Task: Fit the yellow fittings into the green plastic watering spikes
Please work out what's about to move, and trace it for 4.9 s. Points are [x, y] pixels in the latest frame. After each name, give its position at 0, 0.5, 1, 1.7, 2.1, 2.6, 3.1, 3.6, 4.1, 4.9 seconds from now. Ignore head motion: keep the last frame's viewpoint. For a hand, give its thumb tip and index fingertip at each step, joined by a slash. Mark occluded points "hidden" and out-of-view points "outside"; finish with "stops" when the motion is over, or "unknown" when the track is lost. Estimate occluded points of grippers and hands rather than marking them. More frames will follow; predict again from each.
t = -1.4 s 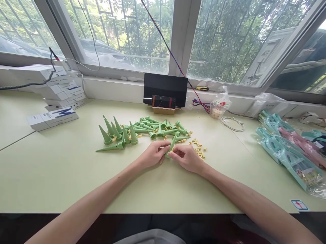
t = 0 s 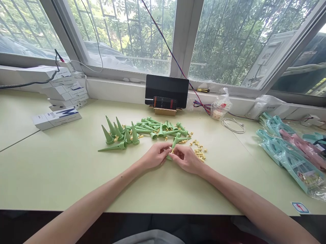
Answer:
green plastic watering spike: [173, 147] [173, 147] [167, 145] [164, 151] stops
left hand: [173, 149]/[173, 156] [174, 149]/[174, 156] [168, 146]/[169, 141] [168, 142]/[166, 146] [161, 137]/[160, 142] [165, 140]/[166, 145] [166, 139]/[166, 149] [165, 138]/[164, 150] [165, 137]/[167, 146] [170, 144]/[174, 151]
right hand: [171, 155]/[178, 158] [171, 155]/[178, 158] [174, 149]/[177, 155] [175, 148]/[182, 156] [176, 148]/[184, 155] [176, 150]/[186, 155] [174, 152]/[184, 157] [174, 152]/[184, 158] [174, 152]/[184, 158] [177, 144]/[176, 145]

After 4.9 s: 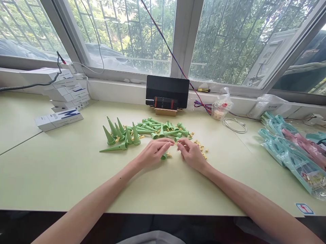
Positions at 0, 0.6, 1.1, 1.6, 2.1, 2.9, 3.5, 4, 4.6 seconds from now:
green plastic watering spike: [164, 155] [164, 155] [164, 155] [164, 155] [164, 155] [165, 149] [166, 149] [167, 137] [168, 135]
small yellow fitting: [169, 156] [169, 156] [169, 156] [169, 156] [169, 156] [170, 155] [171, 155] [169, 140] [168, 141]
left hand: [171, 144]/[175, 151] [171, 144]/[173, 148] [171, 148]/[172, 152] [170, 146]/[169, 151] [165, 141]/[168, 141] [171, 152]/[168, 147] [169, 152]/[171, 148] [168, 139]/[168, 138] [168, 139]/[168, 140]

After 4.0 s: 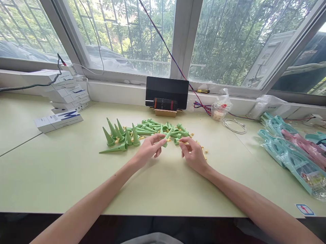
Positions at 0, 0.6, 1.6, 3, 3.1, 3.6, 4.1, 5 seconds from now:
green plastic watering spike: [167, 138] [167, 136] [167, 138] [167, 145] stops
small yellow fitting: [179, 142] [178, 143] [175, 148] [173, 148] stops
left hand: [168, 140]/[167, 139] [168, 140]/[168, 141] [171, 144]/[168, 142] [173, 151]/[172, 152] [173, 151]/[172, 152] [174, 153]/[174, 152] [174, 151]/[172, 154] [175, 154]/[173, 155]
right hand: [181, 143]/[179, 144] [179, 145]/[178, 145] [176, 150]/[175, 149] [175, 150]/[175, 150] [175, 151]/[175, 150] [174, 151]/[173, 150] [174, 151]/[174, 150] [175, 150]/[174, 153]

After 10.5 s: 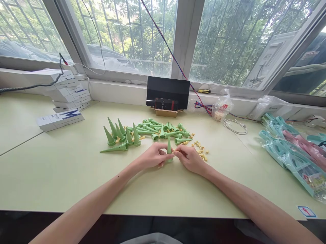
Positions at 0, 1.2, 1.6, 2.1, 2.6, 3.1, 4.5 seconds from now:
right hand: [175, 152]/[177, 158] [176, 150]/[186, 159] [176, 150]/[176, 153] [176, 152]/[176, 154] [176, 153]/[178, 157] [177, 151]/[184, 160] [176, 152]/[176, 155]

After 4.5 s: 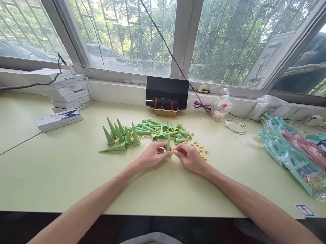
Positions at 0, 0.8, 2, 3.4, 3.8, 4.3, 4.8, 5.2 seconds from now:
green plastic watering spike: [169, 148] [169, 148] [168, 149] [168, 149] [164, 141] [151, 133] [143, 134] [143, 134]
small yellow fitting: [174, 151] [174, 152] [174, 153] [174, 153] [168, 144] [155, 136] [149, 137] hidden
left hand: [174, 154]/[172, 155] [175, 153]/[174, 154] [174, 155]/[173, 156] [175, 155]/[173, 156] [171, 146]/[169, 147] [156, 134]/[154, 136] [147, 134]/[147, 126] [146, 131]/[145, 126]
right hand: [175, 152]/[175, 155] [176, 152]/[177, 157] [176, 153]/[181, 159] [176, 153]/[178, 160] [178, 146]/[178, 156] [175, 150]/[178, 160] stops

